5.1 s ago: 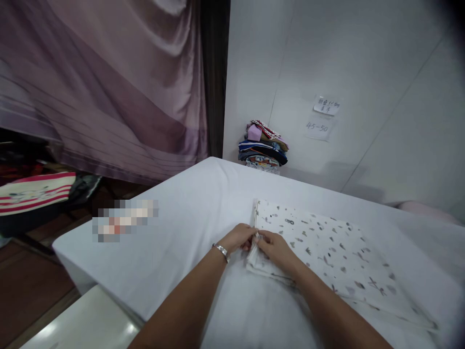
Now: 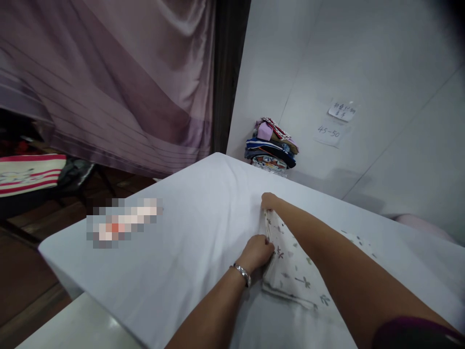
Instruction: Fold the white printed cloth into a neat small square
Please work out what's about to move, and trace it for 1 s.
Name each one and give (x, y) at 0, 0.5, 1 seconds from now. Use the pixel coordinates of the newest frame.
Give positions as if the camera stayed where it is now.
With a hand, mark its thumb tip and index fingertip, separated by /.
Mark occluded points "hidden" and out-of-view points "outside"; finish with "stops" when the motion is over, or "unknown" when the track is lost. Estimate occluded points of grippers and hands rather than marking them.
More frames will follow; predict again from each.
white printed cloth: (302, 267) (341, 261) (354, 277)
right hand: (259, 208)/(261, 205) (279, 220)/(275, 216) (312, 313)/(300, 287)

